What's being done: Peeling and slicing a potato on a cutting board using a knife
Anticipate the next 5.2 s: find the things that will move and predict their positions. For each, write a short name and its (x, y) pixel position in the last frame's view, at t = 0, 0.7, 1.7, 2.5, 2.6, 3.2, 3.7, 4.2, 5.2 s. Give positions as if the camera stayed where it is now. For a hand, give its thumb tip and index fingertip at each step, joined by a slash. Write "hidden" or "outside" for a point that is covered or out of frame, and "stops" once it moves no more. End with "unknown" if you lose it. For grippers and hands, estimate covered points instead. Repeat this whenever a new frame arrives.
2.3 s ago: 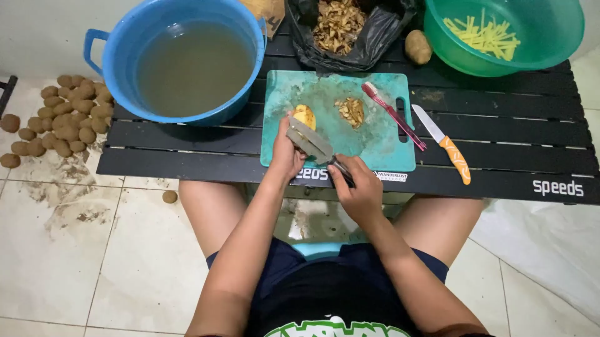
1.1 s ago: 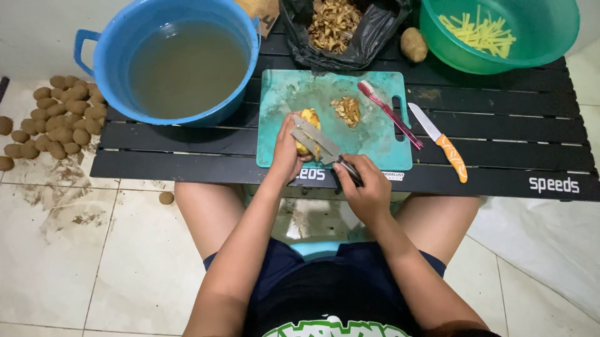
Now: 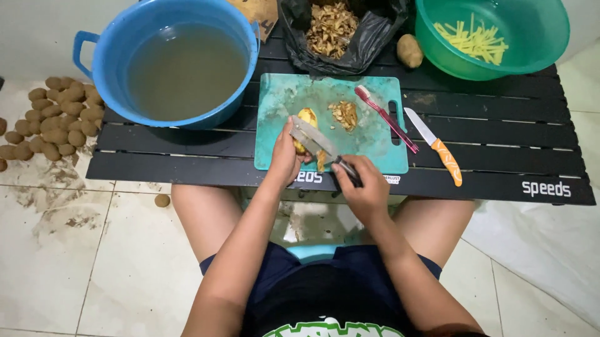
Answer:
partly peeled potato: (304, 130) (304, 141) (312, 148) (323, 152) (323, 152) (329, 156) (319, 133) (339, 124) (277, 121)
steel peeler knife with dark handle: (324, 149) (341, 140) (350, 127) (353, 125) (353, 135) (352, 135) (360, 115) (375, 114) (329, 147)
left hand: (291, 119)/(306, 129) (295, 119)/(312, 131) (307, 129)/(319, 131) (312, 140)/(325, 133) (312, 141)/(324, 135) (319, 145)/(332, 139) (321, 131)/(315, 116) (352, 129)/(340, 113) (261, 112)/(283, 115)
right hand: (333, 166)/(342, 160) (346, 156)/(354, 151) (360, 141)/(363, 142) (366, 140)/(368, 142) (367, 152)/(368, 151) (362, 149)/(367, 151) (370, 147)/(374, 128) (385, 145)/(389, 129) (346, 172)/(344, 154)

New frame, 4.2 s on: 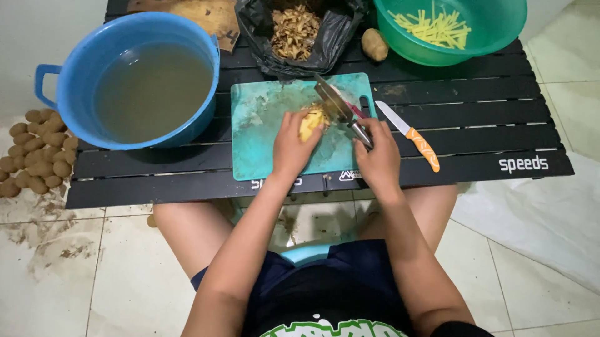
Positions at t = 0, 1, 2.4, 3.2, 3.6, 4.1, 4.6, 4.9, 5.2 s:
partly peeled potato: (310, 124) (248, 129) (253, 128) (273, 129) (273, 129) (314, 137) (306, 143) (282, 131) (274, 134)
steel peeler knife with dark handle: (342, 110) (303, 147) (324, 134) (311, 138) (318, 137) (344, 119) (320, 118) (345, 113) (334, 127)
left hand: (323, 127)/(311, 113) (231, 122)/(253, 121) (237, 120)/(258, 121) (258, 115)/(268, 110) (269, 120)/(267, 117) (322, 153)/(315, 133) (299, 128)/(296, 123) (268, 118)/(284, 114) (263, 120)/(284, 118)
right hand: (357, 140)/(358, 123) (322, 170)/(319, 153) (338, 156)/(336, 140) (327, 164)/(324, 151) (323, 165)/(327, 153) (331, 132)/(314, 144) (299, 150)/(315, 124) (329, 150)/(328, 147) (329, 175)/(319, 170)

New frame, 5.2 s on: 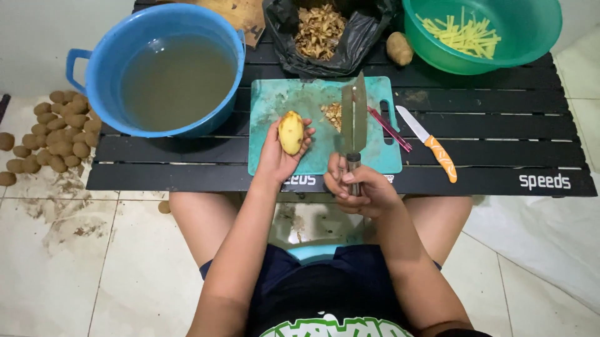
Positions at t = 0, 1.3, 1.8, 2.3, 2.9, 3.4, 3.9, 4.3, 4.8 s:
partly peeled potato: (292, 132) (299, 134) (295, 137) (291, 138) (295, 144) (306, 149) (307, 138) (305, 135) (311, 145)
steel peeler knife with dark handle: (354, 131) (351, 129) (325, 140) (313, 159) (312, 153) (329, 135) (326, 142) (321, 148) (326, 140)
left hand: (282, 118)/(303, 117) (286, 120)/(303, 120) (284, 118)/(298, 122) (270, 117)/(295, 121) (287, 120)/(304, 124) (303, 129)/(311, 132) (297, 131)/(304, 120) (292, 125)/(299, 118) (293, 135)/(297, 124)
right hand: (345, 178)/(336, 172) (364, 159)/(342, 163) (339, 160)/(344, 148) (326, 176)/(331, 165) (327, 167)/(331, 159) (342, 148)/(344, 147) (340, 160)/(345, 155) (333, 163)/(340, 158) (342, 155)/(342, 156)

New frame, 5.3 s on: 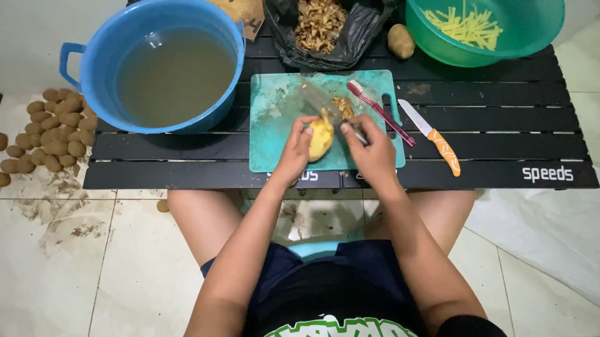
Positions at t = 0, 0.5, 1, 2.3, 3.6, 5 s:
partly peeled potato: (320, 139) (306, 131) (315, 136) stops
steel peeler knife with dark handle: (333, 112) (327, 144) (349, 116) (338, 152) (338, 142) (339, 142)
left hand: (307, 127)/(315, 117) (292, 121)/(299, 123) (301, 126)/(310, 119) (302, 125)/(314, 118) (329, 152)/(316, 116) (332, 152)/(316, 122)
right hand: (344, 127)/(347, 125) (340, 160)/(345, 155) (363, 132)/(364, 134) (348, 168)/(355, 163) (354, 160)/(357, 159) (353, 160)/(360, 157)

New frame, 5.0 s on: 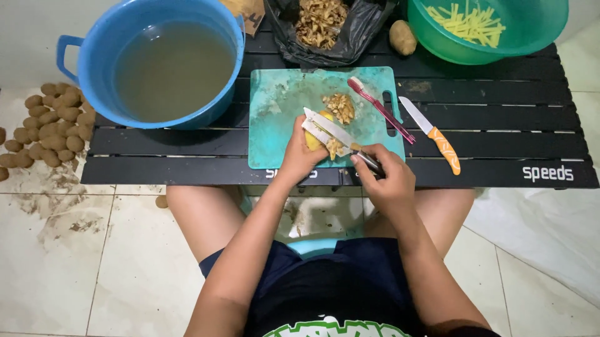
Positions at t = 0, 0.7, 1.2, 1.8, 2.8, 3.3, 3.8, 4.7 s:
partly peeled potato: (318, 131) (328, 136) (321, 137) (326, 136) (355, 125) (346, 122) (333, 123) (319, 115)
steel peeler knife with dark handle: (338, 139) (359, 125) (345, 138) (363, 114) (352, 110) (357, 106) (351, 109) (366, 105)
left hand: (331, 149)/(315, 119) (334, 154)/(326, 120) (331, 151)/(320, 126) (333, 151)/(322, 121) (362, 140)/(354, 107) (359, 133)/(343, 105) (346, 129)/(328, 108) (332, 125)/(309, 100)
right hand: (352, 158)/(359, 154) (369, 141)/(374, 137) (357, 155)/(360, 155) (375, 135)/(374, 136) (366, 136)/(370, 121) (366, 136)/(372, 123) (360, 135)/(366, 124) (369, 137)/(380, 125)

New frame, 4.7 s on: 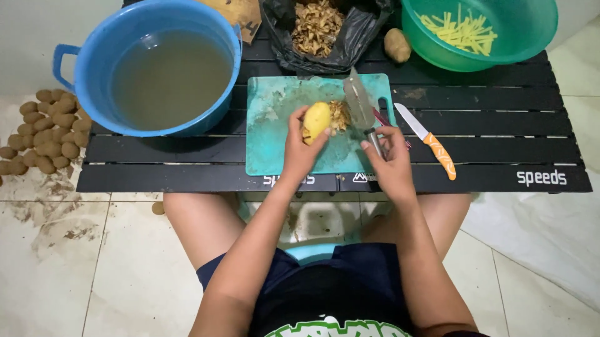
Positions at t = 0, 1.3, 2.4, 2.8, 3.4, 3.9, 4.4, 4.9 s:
partly peeled potato: (316, 123) (264, 128) (270, 129) (273, 124) (303, 128) (296, 125) (301, 129) (303, 134)
steel peeler knife with dark handle: (363, 112) (331, 159) (324, 133) (330, 131) (338, 131) (340, 126) (318, 139) (321, 133)
left hand: (329, 132)/(306, 108) (260, 126)/(270, 112) (283, 128)/(261, 114) (291, 128)/(262, 113) (317, 141)/(304, 111) (306, 138)/(293, 105) (318, 150)/(303, 118) (318, 147)/(306, 122)
right hand: (366, 144)/(377, 132) (345, 182)/(345, 164) (331, 160)/(335, 140) (330, 155)/(335, 135) (350, 158)/(355, 147) (349, 152)/(353, 144) (332, 155)/(336, 151) (334, 151)/(338, 149)

